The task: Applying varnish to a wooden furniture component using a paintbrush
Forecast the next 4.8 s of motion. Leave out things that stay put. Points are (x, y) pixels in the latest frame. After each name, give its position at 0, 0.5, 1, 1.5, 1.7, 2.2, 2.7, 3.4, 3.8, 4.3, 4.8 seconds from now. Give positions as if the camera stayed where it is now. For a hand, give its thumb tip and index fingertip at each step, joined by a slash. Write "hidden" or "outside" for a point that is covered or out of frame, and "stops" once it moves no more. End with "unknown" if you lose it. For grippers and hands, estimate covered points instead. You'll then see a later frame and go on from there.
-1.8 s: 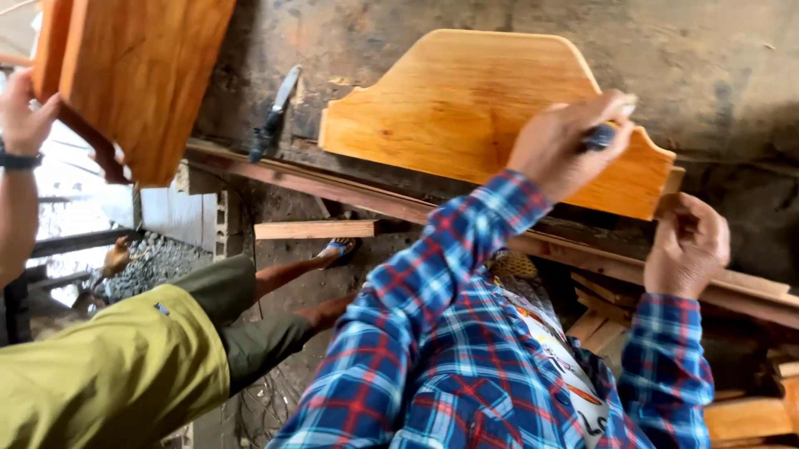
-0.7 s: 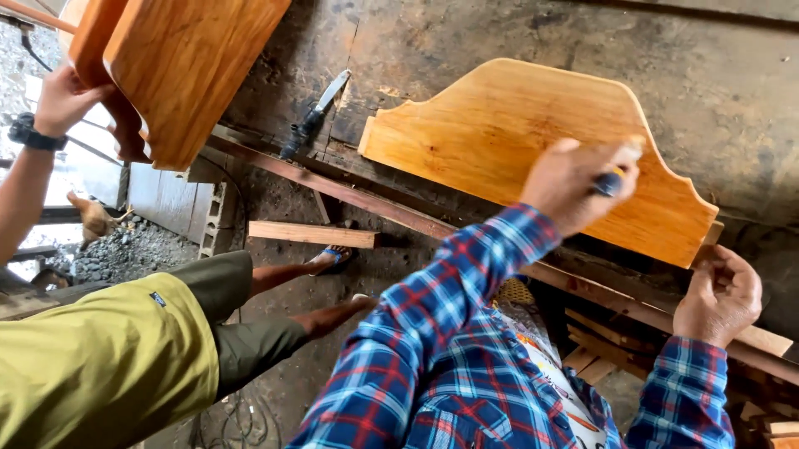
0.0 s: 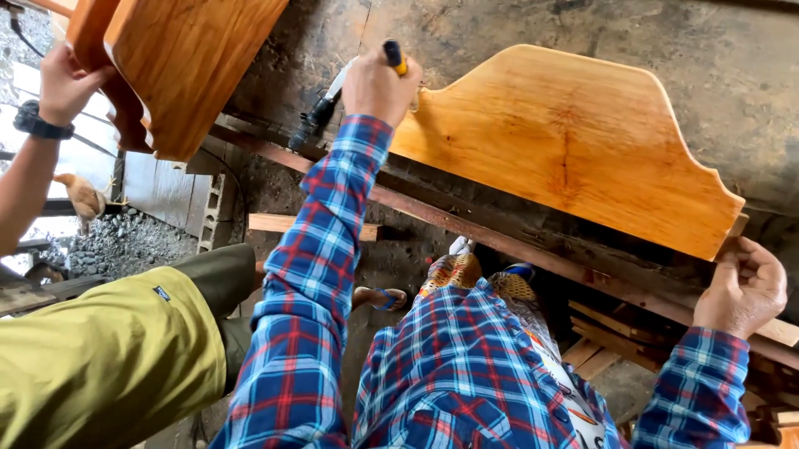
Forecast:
yellow and dark blue handled paintbrush: (401, 69) (451, 50) (433, 53) (485, 78) (518, 107) (596, 126) (558, 106) (456, 72) (693, 130) (440, 62) (653, 145)
left hand: (406, 60)/(405, 72) (466, 42)/(463, 47) (434, 55)/(435, 46) (502, 74)/(502, 75) (529, 112)/(527, 116) (614, 125)/(615, 121) (578, 97)/(575, 99) (469, 62)/(469, 66) (724, 136)/(713, 135) (449, 49)/(447, 57) (678, 149)/(672, 148)

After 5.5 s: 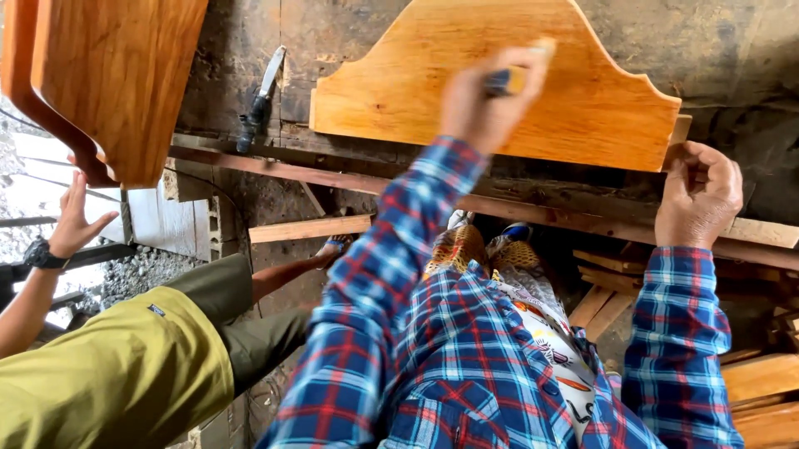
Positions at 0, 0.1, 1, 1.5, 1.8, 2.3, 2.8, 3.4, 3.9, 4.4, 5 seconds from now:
yellow and dark blue handled paintbrush: (518, 75) (553, 72) (490, 78) (346, 46) (507, 54) (348, 27) (588, 25) (407, 6) (507, 57) (307, 81) (462, 74)
left hand: (508, 56)/(529, 48) (563, 71)/(560, 73) (502, 71)/(504, 75) (356, 33)/(357, 38) (518, 39)/(521, 45) (357, 13)/(359, 16) (610, 19)/(606, 28) outside (520, 48)/(517, 45) (310, 68)/(315, 70) (468, 65)/(470, 68)
right hand: (683, 158)/(689, 148) (681, 158)/(687, 147) (685, 166)/(690, 147) (679, 163)/(684, 148) (677, 163)/(681, 148) (677, 161)/(680, 146) (673, 166)/(678, 151) (669, 164)/(679, 146) (665, 159)/(677, 143) (676, 161)/(680, 146) (680, 163)/(686, 149)

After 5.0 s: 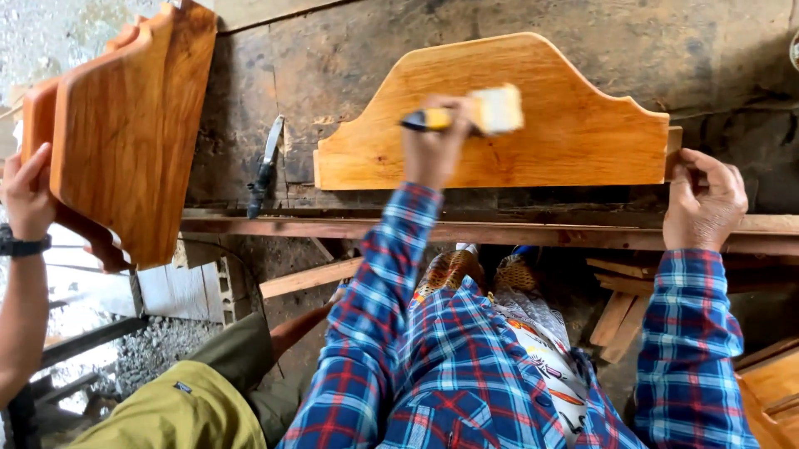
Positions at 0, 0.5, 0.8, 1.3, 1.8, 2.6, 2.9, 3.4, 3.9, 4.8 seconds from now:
yellow and dark blue handled paintbrush: (459, 116) (270, 171) (320, 137) (304, 199) (464, 177) (603, 178) (534, 149) (488, 147) (559, 150) (605, 139)
left hand: (465, 108)/(466, 110) (270, 158)/(273, 159) (318, 127)/(321, 129) (303, 190)/(305, 193) (471, 174)/(470, 172) (620, 173)/(615, 170) (541, 146)/(539, 145) (497, 140)/(499, 140) (568, 142)/(559, 141) (618, 136)/(614, 134)

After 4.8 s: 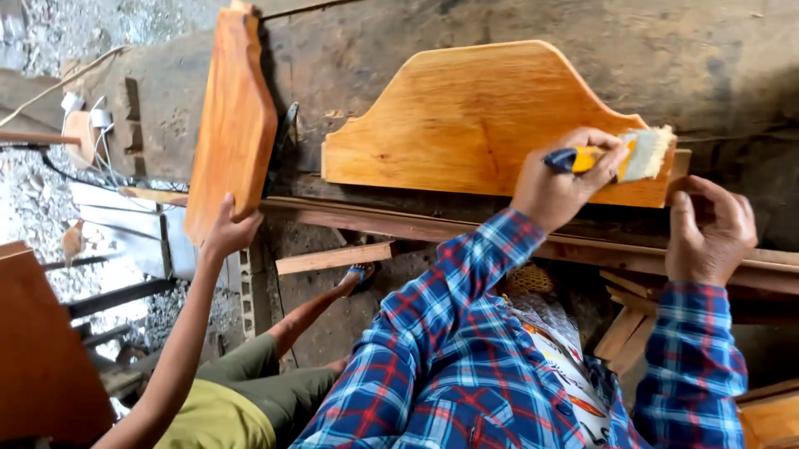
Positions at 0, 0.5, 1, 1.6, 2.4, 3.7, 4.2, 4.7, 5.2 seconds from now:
yellow and dark blue handled paintbrush: (605, 157) (349, 107) (552, 80) (430, 61) (419, 136) (471, 173) (281, 132) (307, 118) (376, 157)
left hand: (618, 156)/(615, 153) (353, 96)/(356, 98) (562, 70)/(557, 74) (431, 48)/(429, 52) (431, 133)/(437, 133) (479, 171)/(479, 168) (282, 121)/(286, 124) (309, 110)/(318, 115) (385, 146)/(376, 151)
right hand: (684, 195)/(692, 180) (682, 193)/(691, 180) (684, 191)/(694, 180) (684, 192)/(692, 183) (677, 192)/(689, 184) (691, 185)/(701, 181) (690, 184)/(698, 180) (689, 186)/(695, 179) (713, 191)/(733, 172)

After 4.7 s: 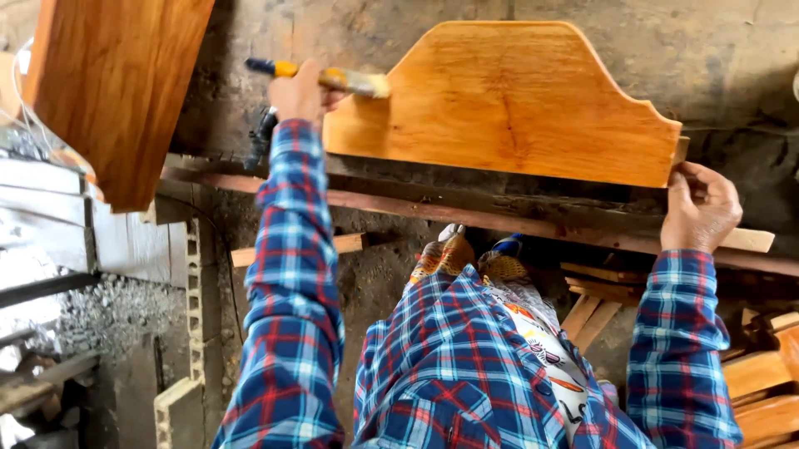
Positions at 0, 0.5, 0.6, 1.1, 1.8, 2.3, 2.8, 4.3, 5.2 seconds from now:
yellow and dark blue handled paintbrush: (317, 76) (400, 120) (426, 140) (432, 158) (434, 166) (443, 160) (534, 246) (537, 335) (518, 330)
plastic cup of varnish: (795, 85) (795, 85) (795, 85) (798, 85) (788, 114) (601, 246) (542, 266) (505, 270) (496, 261)
left hand: (321, 67)/(329, 74) (411, 109)/(400, 114) (437, 131)/(432, 134) (434, 147)/(430, 149) (435, 161)/(433, 151) (458, 152)/(458, 148) (557, 236)/(547, 236) (559, 342)/(554, 341) (539, 336)/(537, 336)
right hand: (678, 171)/(684, 165) (698, 175)/(717, 159) (723, 166)/(766, 149) (769, 88)/outside (757, 106)/outside (588, 268)/(691, 260) (556, 307)/(647, 316) (508, 325)/(586, 329) (496, 320)/(574, 319)

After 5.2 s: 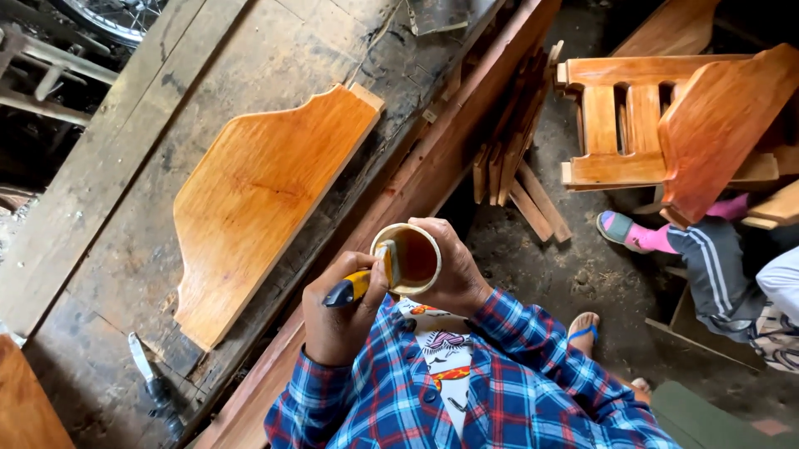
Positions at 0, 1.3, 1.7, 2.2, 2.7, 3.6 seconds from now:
yellow and dark blue handled paintbrush: (372, 277) (348, 264) (338, 237) (378, 192) (401, 170) (377, 189)
plastic cup of varnish: (406, 259) (391, 242) (386, 212) (402, 185) (411, 170) (416, 170)
left hand: (384, 263)/(387, 265) (365, 252)/(363, 255) (352, 222)/(349, 224) (389, 181)/(384, 189) (401, 156)/(399, 172) (374, 173)/(375, 181)
right hand: (393, 289)/(411, 227) (387, 270)/(393, 209) (395, 244)/(382, 177) (415, 215)/(391, 145) (417, 204)/(400, 134) (425, 204)/(410, 131)

